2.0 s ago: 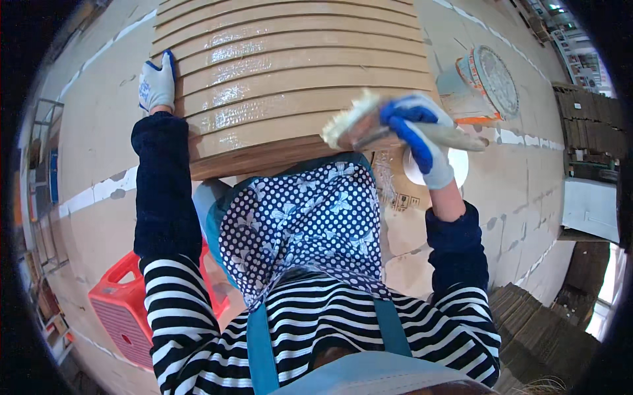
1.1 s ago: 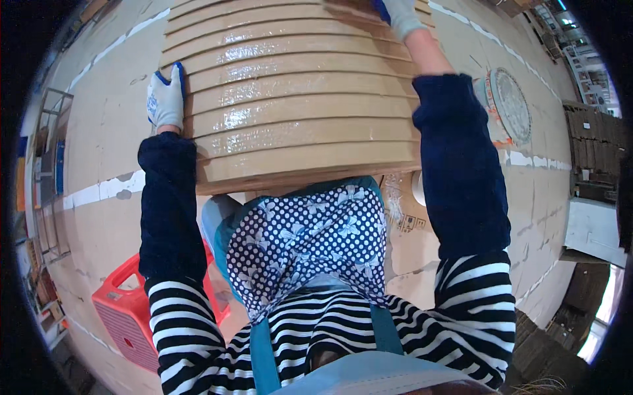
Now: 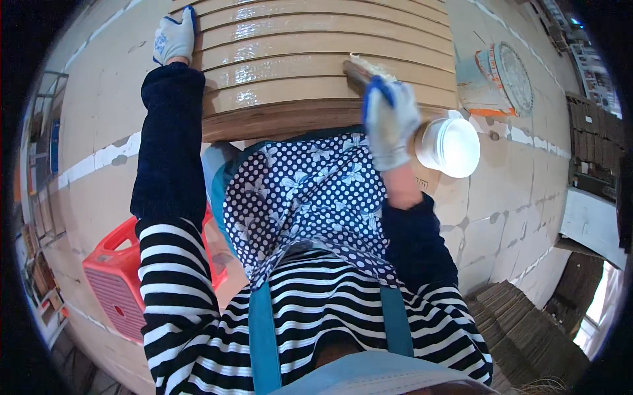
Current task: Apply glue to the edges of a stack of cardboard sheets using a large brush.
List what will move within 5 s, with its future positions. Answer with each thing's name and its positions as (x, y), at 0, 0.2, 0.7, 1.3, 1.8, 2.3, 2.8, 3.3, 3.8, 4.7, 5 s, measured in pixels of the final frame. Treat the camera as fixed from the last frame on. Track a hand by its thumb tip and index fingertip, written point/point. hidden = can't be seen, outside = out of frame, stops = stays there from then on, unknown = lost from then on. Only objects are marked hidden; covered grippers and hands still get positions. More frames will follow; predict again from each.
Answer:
large wooden-handled glue brush: (370, 83) (300, 142) (306, 113) outside (364, 44) (418, 180) stops
fanned stack of cardboard sheets: (316, 49) (318, 44) (316, 35) (304, 21) (310, 21) (310, 21) (308, 33) (319, 31) (312, 38) (317, 23) (305, 44)
left hand: (191, 9)/(173, 22) (192, 8)/(174, 23) (187, 12)/(170, 27) (186, 16)/(169, 29) (188, 15)/(172, 27) (160, 97)/(165, 113) (169, 97)/(166, 126) (156, 89)/(156, 111) (148, 88)/(154, 93) (128, 89)/(149, 89) (143, 93)/(152, 92)
right hand: (369, 100)/(374, 87) (312, 133)/(307, 120) (322, 100)/(316, 90) (322, 4)/(321, 4) (357, 49)/(359, 42) (424, 172)/(425, 171) (430, 155)/(427, 149) (455, 82)/(457, 90) (450, 75)/(447, 78) (482, 82)/(461, 75) (451, 79)/(447, 79)

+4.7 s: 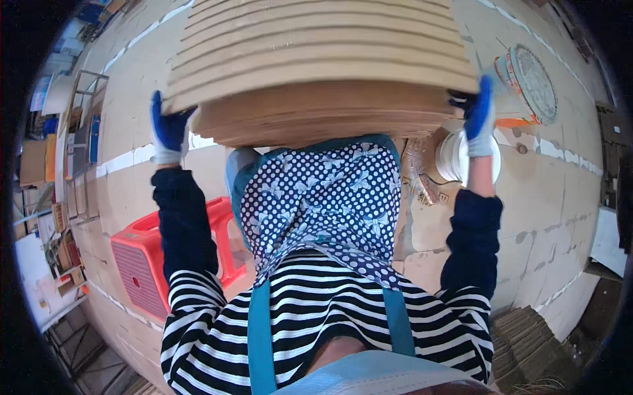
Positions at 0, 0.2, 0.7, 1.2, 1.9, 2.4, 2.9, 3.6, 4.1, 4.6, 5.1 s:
fanned stack of cardboard sheets: (318, 39) (315, 59) (314, 57) (323, 40) (321, 54) (318, 56) (325, 49) (320, 57) (323, 57) (318, 46) (316, 63)
left hand: (160, 99)/(179, 100) (176, 103)/(184, 102) (181, 107)/(182, 113) (168, 105)/(173, 95) (179, 92)/(181, 97) (194, 88)/(195, 88) (195, 74)/(194, 73) (196, 74)/(198, 76) (195, 103)/(198, 116) (174, 109)/(176, 100) (189, 96)/(187, 104)
right hand: (486, 82)/(465, 78) (458, 84)/(456, 84) (470, 83)/(462, 86) (478, 84)/(462, 83) (469, 78)/(465, 85) (445, 58)/(446, 67) (454, 50)/(452, 59) (446, 54)/(446, 56) (458, 91)/(463, 93) (469, 84)/(453, 88) (449, 78)/(449, 87)

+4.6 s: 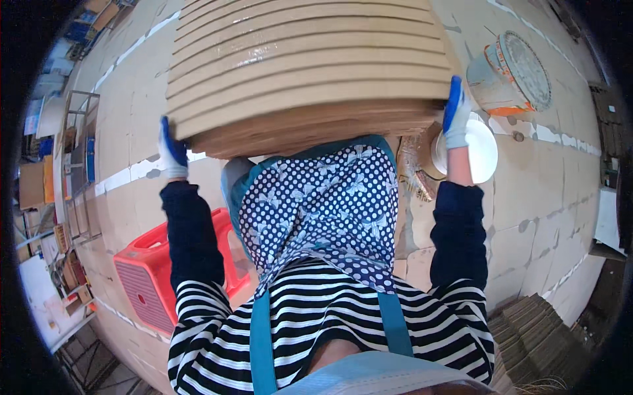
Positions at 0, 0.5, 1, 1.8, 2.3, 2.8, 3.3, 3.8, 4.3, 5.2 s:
fanned stack of cardboard sheets: (307, 51) (306, 68) (305, 61) (309, 67) (311, 66) (309, 54) (312, 73) (312, 68) stops
left hand: (168, 123)/(170, 114) (183, 109)/(181, 117) (185, 120)/(184, 135) (180, 111)/(187, 118) (183, 113)/(182, 119) (175, 126)/(171, 116) (184, 113)/(186, 117) (178, 115)/(185, 121) (200, 115)/(197, 122) (179, 127)/(186, 125)
right hand: (461, 80)/(445, 84) (441, 75)/(442, 83) (440, 83)/(452, 100) (441, 74)/(441, 84) (448, 75)/(444, 86) (453, 82)/(449, 99) (445, 81)/(443, 90) (454, 79)/(451, 89) (441, 75)/(443, 83) (449, 89)/(445, 92)

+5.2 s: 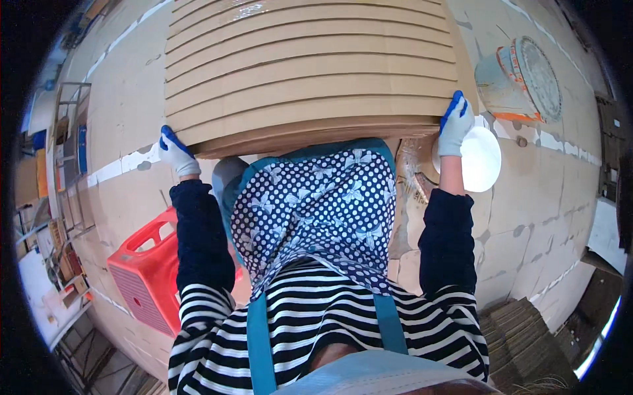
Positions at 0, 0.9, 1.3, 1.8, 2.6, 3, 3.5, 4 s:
fanned stack of cardboard sheets: (309, 59) (300, 62) (304, 60) (308, 68) (311, 65) (303, 62) (303, 54) (316, 40)
left hand: (164, 127)/(172, 124) (180, 115)/(185, 115) (175, 139)/(178, 142) (165, 132)/(170, 130) (167, 99)/(169, 98) (177, 102)/(180, 100) (166, 94)/(170, 94) (178, 72)/(182, 80)
right hand: (460, 94)/(455, 95) (445, 76)/(449, 84) (445, 98)/(457, 109) (459, 97)/(453, 94) (464, 69)/(462, 75) (441, 58)/(449, 64) (447, 52)/(448, 59) (445, 51)/(452, 49)

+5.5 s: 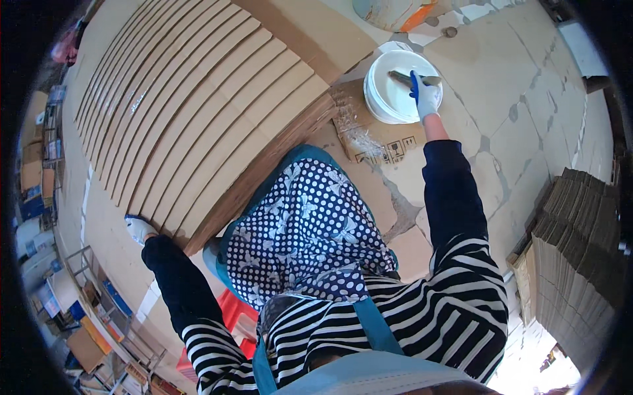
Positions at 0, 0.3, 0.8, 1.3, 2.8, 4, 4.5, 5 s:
large wooden-handled glue brush: (410, 80) (393, 89) (429, 80) (417, 82) (194, 173) (140, 174) (114, 110) (110, 134)
fanned stack of cardboard sheets: (193, 114) (193, 113) (196, 114) (189, 112) (175, 137) (157, 137) stops
left hand: (126, 215)/(133, 219) (126, 216)/(134, 220) (127, 215)/(135, 219) (125, 220)/(135, 213) (128, 200)/(142, 205) (132, 204)/(146, 208) unknown
right hand: (414, 72)/(416, 80) (396, 81)/(402, 86) (448, 84)/(439, 80) (424, 108)/(418, 100) (176, 152)/(188, 143) (136, 169)/(146, 153) (102, 111)/(109, 96) (102, 137)/(106, 122)

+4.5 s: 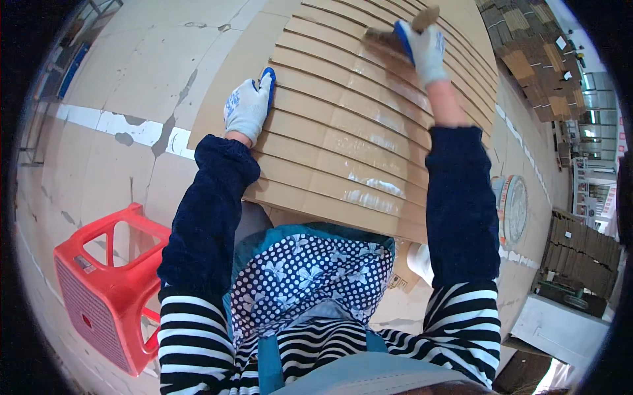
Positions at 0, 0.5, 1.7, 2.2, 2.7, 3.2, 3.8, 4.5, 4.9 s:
large wooden-handled glue brush: (394, 36) (394, 53) (481, 98) (454, 193) (465, 120) (437, 159) (442, 109) (408, 100) (390, 38)
fanned stack of cardboard sheets: (375, 107) (376, 106) (386, 121) (375, 122) (374, 115) (368, 117) (378, 118) (372, 113) (375, 110)
right hand: (399, 23)/(412, 29) (397, 42)/(410, 47) (473, 94)/(473, 94) (462, 183)/(457, 177) (481, 118)/(474, 106) (443, 156)/(443, 144) (444, 100)/(443, 93) (409, 72)/(410, 68) (396, 31)/(403, 32)

